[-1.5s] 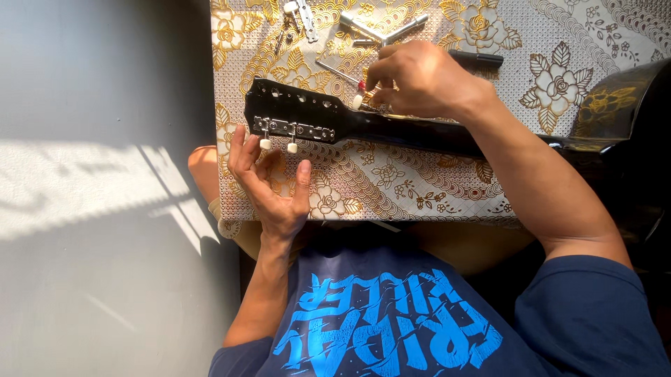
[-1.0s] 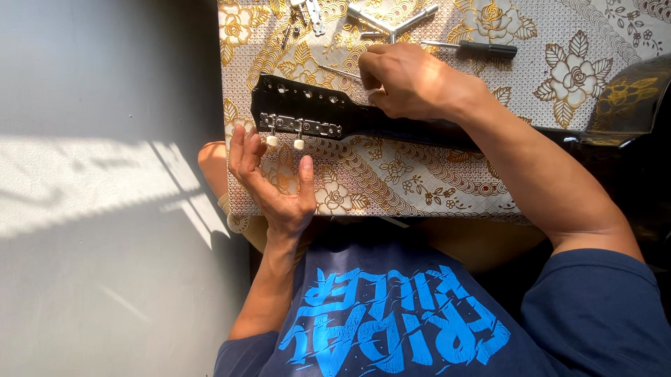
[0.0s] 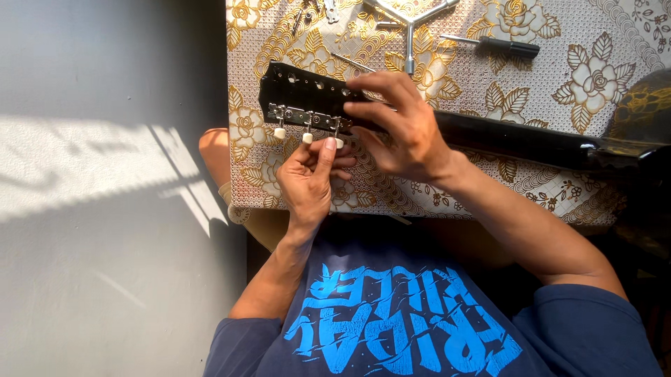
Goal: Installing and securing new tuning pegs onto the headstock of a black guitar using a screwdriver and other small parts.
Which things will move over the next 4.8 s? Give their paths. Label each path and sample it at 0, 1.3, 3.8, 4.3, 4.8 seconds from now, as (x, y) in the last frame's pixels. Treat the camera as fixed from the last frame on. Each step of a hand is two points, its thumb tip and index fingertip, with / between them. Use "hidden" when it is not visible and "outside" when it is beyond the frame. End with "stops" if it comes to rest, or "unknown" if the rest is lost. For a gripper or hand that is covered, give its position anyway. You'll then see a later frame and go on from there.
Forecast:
tuning peg with large cream button: (337, 136) (328, 138) (322, 144) stops
left hand: (332, 142)/(338, 143) (336, 137)/(255, 96) (228, 151)/(225, 121) (220, 157)/(225, 124) (248, 146)/(231, 121)
right hand: (348, 125)/(347, 107) (340, 127)/(324, 85) unknown

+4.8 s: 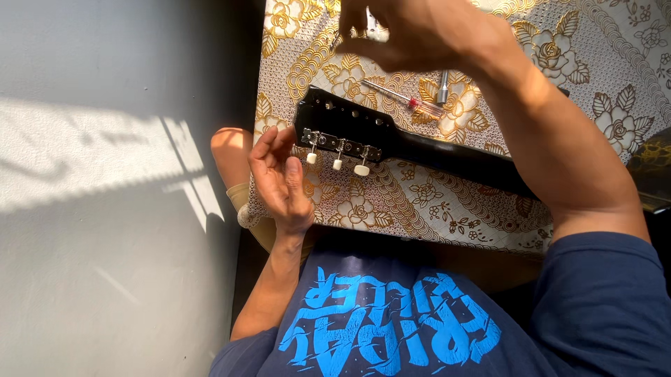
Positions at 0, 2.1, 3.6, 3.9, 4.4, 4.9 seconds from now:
black guitar: (482, 168) (482, 168) (482, 168) (482, 168) (482, 168) (503, 163)
tuning peg with white button: hidden hidden (384, 160) (373, 158) (368, 156) (366, 155)
left hand: (291, 160)/(274, 132) (269, 148)/(265, 124) (360, 171)/(314, 122) (340, 175)/(329, 165) (369, 165)/(372, 161) (370, 165)/(372, 166)

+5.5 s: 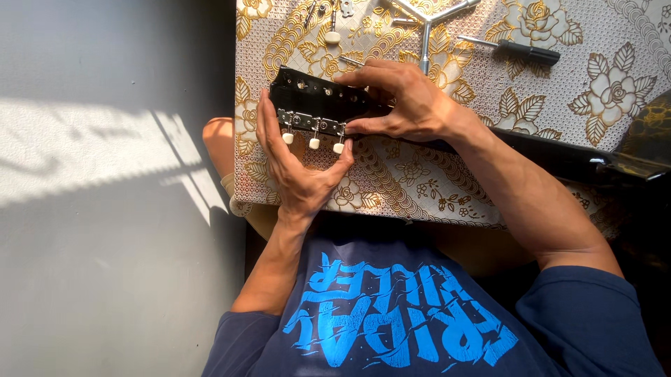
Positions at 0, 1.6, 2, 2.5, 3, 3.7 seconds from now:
black guitar: (484, 140) (474, 145) (474, 145) (492, 148) (502, 155) (497, 157)
small metal tuner post: hidden hidden (335, 196) (322, 162) hidden hidden
left hand: (347, 138)/(267, 103) (273, 187)/(274, 176) (340, 198)/(332, 180) (321, 167)/(326, 161) (346, 150)/(360, 162) (338, 153)/(350, 161)
right hand: (349, 131)/(338, 82) (284, 6)/outside (347, 200)/(346, 197) (387, 140)/(388, 104) (387, 150)/(387, 113) (388, 154)/(388, 118)

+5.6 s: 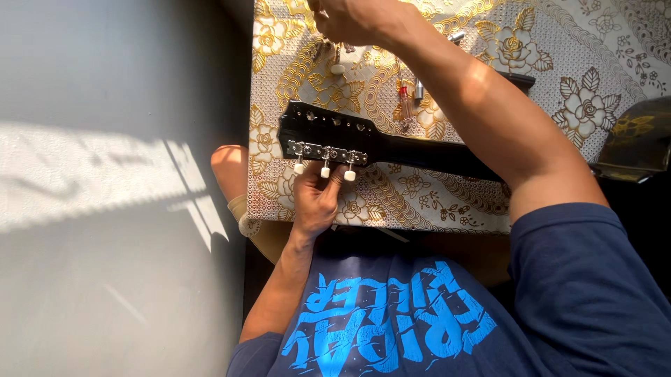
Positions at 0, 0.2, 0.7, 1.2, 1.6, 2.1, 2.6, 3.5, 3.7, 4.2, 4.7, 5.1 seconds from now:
left hand: (345, 167)/(345, 166) (347, 164)/(347, 162) (348, 161)/(351, 157) (348, 162)/(351, 158) (348, 162)/(353, 163) (342, 166)/(348, 182) (343, 161)/(351, 182) (345, 162)/(351, 185) (346, 162)/(351, 186) (346, 162)/(348, 185) (346, 162)/(352, 177) (343, 162)/(349, 179)
right hand: (318, 12)/(318, 14) (372, 87)/(380, 86) (385, 133)/(389, 131) (361, 155)/(369, 153) (362, 155)/(377, 148) (364, 156)/(366, 158) (372, 163)/(369, 165) (361, 155)/(367, 156) (364, 152)/(366, 157) (381, 139)/(382, 136) (388, 79)/(389, 83) (382, 149)/(386, 144)

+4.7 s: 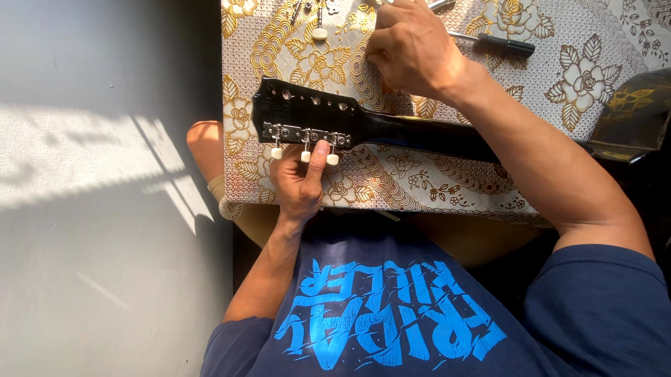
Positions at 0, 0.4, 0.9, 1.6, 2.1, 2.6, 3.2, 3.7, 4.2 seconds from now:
tiny screw: hidden (357, 125) (348, 137) (341, 137) stops
black-handled screwdriver: (489, 41) (489, 41) (489, 41) (489, 41) (489, 41) (492, 42) (435, 112) (397, 153) (389, 151)
right hand: (371, 51)/(372, 55) (362, 131)/(366, 125) (358, 138)/(352, 138) (344, 136)/(344, 136) (339, 138)/(343, 137) (490, 54)/(506, 20) (461, 121)/(472, 97) (415, 164)/(417, 160) (407, 160)/(409, 158)

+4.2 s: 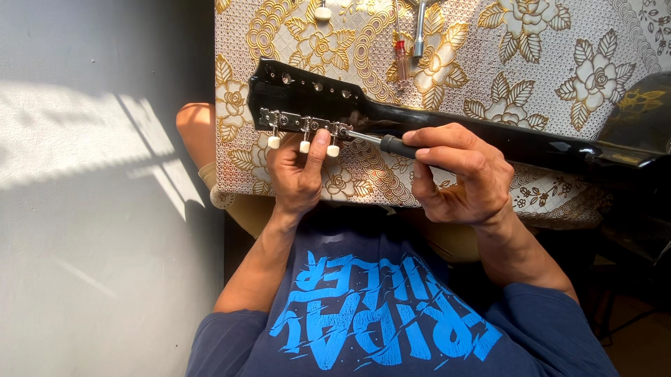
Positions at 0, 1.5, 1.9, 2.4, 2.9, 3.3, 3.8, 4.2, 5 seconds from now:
black guitar: (468, 131) (474, 141) (469, 139) (473, 139) (476, 141) (473, 140) (476, 142) stops
black-handled screwdriver: (398, 147) (359, 156) (359, 150) (357, 152) (354, 155) (350, 153) (345, 156) (369, 147) (346, 159)
left hand: (326, 132)/(330, 159) (323, 139)/(330, 157) (321, 139)/(329, 157) (321, 138)/(330, 154) (323, 140)/(330, 158) (322, 140)/(329, 158) (324, 141)/(326, 153) (326, 141)/(332, 141) (327, 141)/(333, 143)
right hand: (417, 156)/(419, 155) (400, 141)/(388, 141) (352, 154)/(411, 138) (363, 153)/(399, 141) (384, 143)/(396, 150) (360, 167)/(395, 153) (378, 141)/(375, 149) (394, 159)/(380, 136) (381, 159)/(404, 164)

